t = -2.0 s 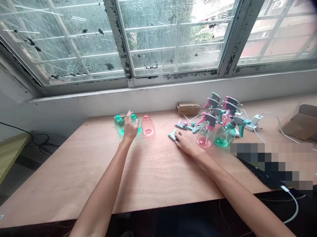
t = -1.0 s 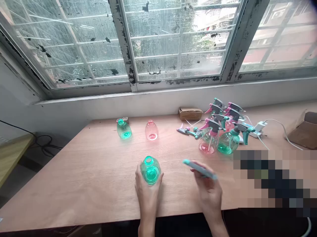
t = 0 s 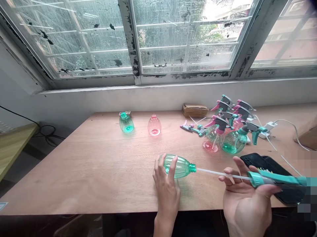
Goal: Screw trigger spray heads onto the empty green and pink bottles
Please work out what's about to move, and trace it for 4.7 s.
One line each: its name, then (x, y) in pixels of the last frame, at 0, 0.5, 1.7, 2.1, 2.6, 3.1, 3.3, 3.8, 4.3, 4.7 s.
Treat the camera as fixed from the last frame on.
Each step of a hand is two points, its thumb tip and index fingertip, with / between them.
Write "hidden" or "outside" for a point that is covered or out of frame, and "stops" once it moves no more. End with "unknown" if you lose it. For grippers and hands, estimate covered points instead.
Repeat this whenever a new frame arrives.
translucent green bottle: (178, 167) (177, 166) (170, 163) (170, 164) (169, 167) (172, 164) (170, 166) (174, 163) (169, 166) (179, 162)
teal and grey trigger spray head: (277, 180) (222, 170) (205, 174) (204, 174) (205, 174) (204, 173) (205, 174) (208, 173) (202, 177) (213, 170)
left hand: (167, 180)/(177, 157) (172, 175)/(169, 155) (161, 166)/(157, 158) (170, 167)/(157, 160) (164, 166)/(158, 163) (161, 166)/(157, 157) (162, 165)/(155, 158) (169, 170)/(160, 158) (167, 165)/(157, 160) (177, 173)/(163, 158)
right hand: (275, 183)/(248, 166) (208, 167)/(211, 159) (187, 172)/(188, 169) (187, 171)/(187, 170) (187, 173)/(188, 169) (187, 171)/(187, 168) (187, 172)/(187, 170) (191, 170)/(190, 168) (185, 176)/(186, 174) (198, 166)/(196, 167)

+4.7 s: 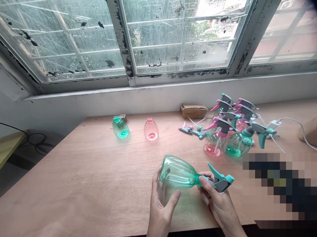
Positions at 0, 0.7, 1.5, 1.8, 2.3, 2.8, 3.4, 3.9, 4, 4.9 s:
translucent green bottle: (179, 172) (175, 173) (176, 172) (173, 175) (176, 175) (179, 174) stops
teal and grey trigger spray head: (219, 181) (217, 182) (216, 182) (214, 186) (217, 183) (217, 179) (219, 181) (220, 184) (223, 182) (222, 184)
left hand: (177, 187)/(161, 168) (172, 183)/(162, 168) (175, 184)/(160, 167) (174, 183)/(160, 170) (178, 185)/(163, 168) (175, 184)/(161, 167) (179, 184)/(163, 166) (178, 184)/(167, 168) stops
right hand: (201, 177)/(199, 177) (195, 180)/(196, 178) (195, 179)/(194, 175) (192, 184)/(193, 178) (197, 183)/(197, 181) (199, 179)/(200, 179) (198, 178)/(199, 177) (200, 180)/(199, 177) (202, 179)/(201, 177) (200, 181)/(200, 177)

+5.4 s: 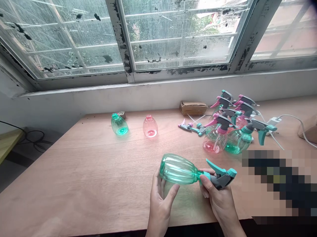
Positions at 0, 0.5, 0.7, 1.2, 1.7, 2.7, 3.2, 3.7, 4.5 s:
left hand: (177, 182)/(164, 165) (173, 178)/(163, 166) (173, 181)/(162, 165) (175, 180)/(163, 166) (172, 178)/(163, 167) (176, 182)/(163, 166) (171, 177)/(164, 164) stops

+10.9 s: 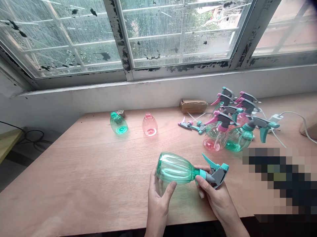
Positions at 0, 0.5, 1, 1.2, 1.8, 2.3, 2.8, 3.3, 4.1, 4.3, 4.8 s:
teal and grey trigger spray head: (216, 174) (213, 174) (212, 178) (214, 175) (215, 175) (215, 178) (220, 177) (225, 176) (221, 176) stops
left hand: (174, 177)/(162, 163) (172, 176)/(163, 163) (167, 174)/(159, 164) (171, 176)/(162, 164) (169, 176)/(161, 165) (170, 176)/(161, 166) (174, 179)/(166, 165) (179, 181)/(167, 165) (177, 180)/(167, 162) (174, 178)/(168, 167) (177, 181)/(166, 163)
right hand: (196, 175)/(195, 170) (194, 178)/(192, 169) (191, 182)/(190, 170) (194, 178)/(192, 170) (195, 177)/(194, 170) (193, 181)/(192, 171) (196, 178)/(196, 170) (202, 175)/(201, 168) (198, 176)/(198, 169) stops

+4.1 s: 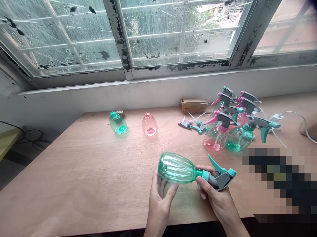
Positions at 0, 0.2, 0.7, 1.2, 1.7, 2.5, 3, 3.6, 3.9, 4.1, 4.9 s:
teal and grey trigger spray head: (221, 176) (222, 175) (220, 176) (217, 173) (214, 176) (217, 175) (215, 175) (217, 176) stops
left hand: (176, 181)/(166, 162) (174, 178)/(167, 167) (176, 181)/(165, 163) (174, 178)/(166, 163) (173, 175)/(163, 165) (176, 179)/(163, 168) (169, 175)/(163, 169) (175, 178)/(165, 167) (176, 179)/(163, 165) (173, 180)/(160, 164) (179, 181)/(167, 167)

